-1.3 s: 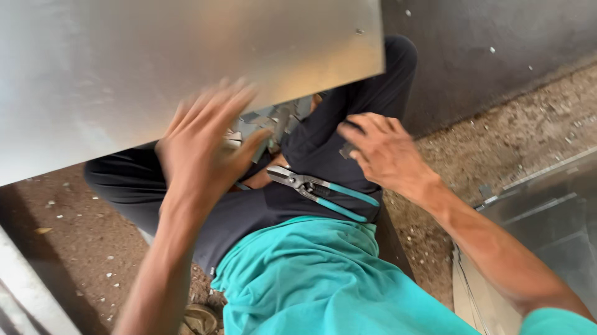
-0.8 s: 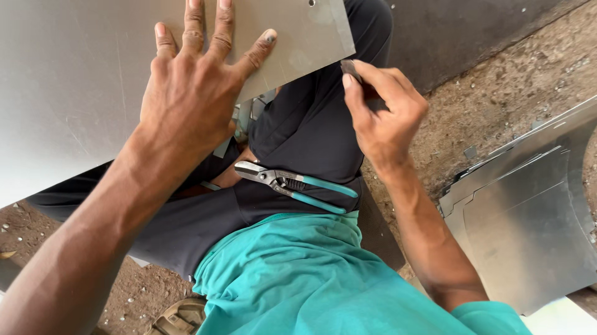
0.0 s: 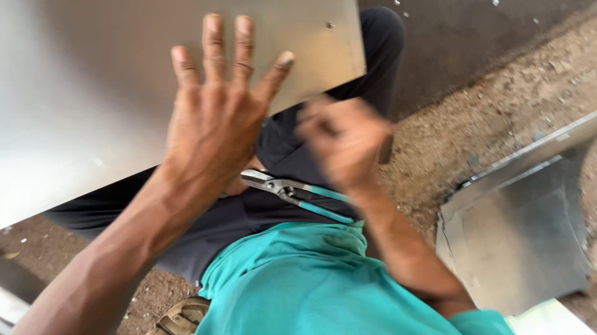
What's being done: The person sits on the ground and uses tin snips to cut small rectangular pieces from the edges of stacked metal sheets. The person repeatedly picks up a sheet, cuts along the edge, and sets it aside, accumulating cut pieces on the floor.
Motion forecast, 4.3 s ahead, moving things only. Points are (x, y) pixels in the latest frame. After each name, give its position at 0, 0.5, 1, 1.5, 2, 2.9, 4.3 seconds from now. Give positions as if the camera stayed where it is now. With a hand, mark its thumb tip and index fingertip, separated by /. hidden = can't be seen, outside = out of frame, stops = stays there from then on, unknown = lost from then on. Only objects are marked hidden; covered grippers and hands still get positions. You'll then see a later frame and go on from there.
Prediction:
large metal sheet: (149, 88) (149, 94) (162, 92) (157, 94) (154, 98) (149, 189) (166, 140)
teal-handled tin snips: (294, 194) (294, 194) (294, 194) (294, 194) (294, 194) (308, 177) (298, 165)
small dark metal template piece: hidden hidden (363, 74) (357, 80) (360, 102) (368, 105) (368, 105)
left hand: (259, 115)/(287, 53) (252, 101)/(287, 54) (250, 122)/(289, 56) (253, 116)/(292, 51) (251, 114)/(288, 70) (191, 220)/(173, 202) (242, 133)/(250, 123)
right hand: (295, 113)/(301, 103) (298, 117)/(300, 106) (372, 91)/(375, 75) (356, 90)/(361, 77) (364, 104)/(370, 90) (356, 200)/(341, 185) (307, 229)/(287, 196)

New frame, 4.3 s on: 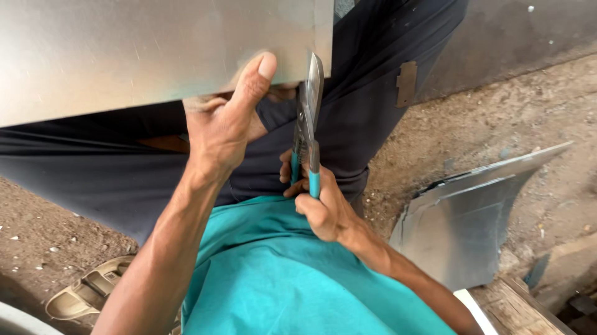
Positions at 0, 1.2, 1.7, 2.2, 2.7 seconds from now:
large metal sheet: (159, 51) (155, 46) (123, 36) (95, 27) outside
teal-handled tin snips: (308, 130) (302, 90) (375, 133) (373, 128) (354, 111)
left hand: (268, 72)/(275, 62) (274, 92)/(278, 89) (363, 38)/(355, 26) (259, 76)/(252, 70) (277, 37)/(276, 33)
right hand: (302, 203)/(283, 162) (294, 147)/(292, 134) (362, 178)/(356, 173) (350, 173)/(343, 163) (318, 171)/(306, 135)

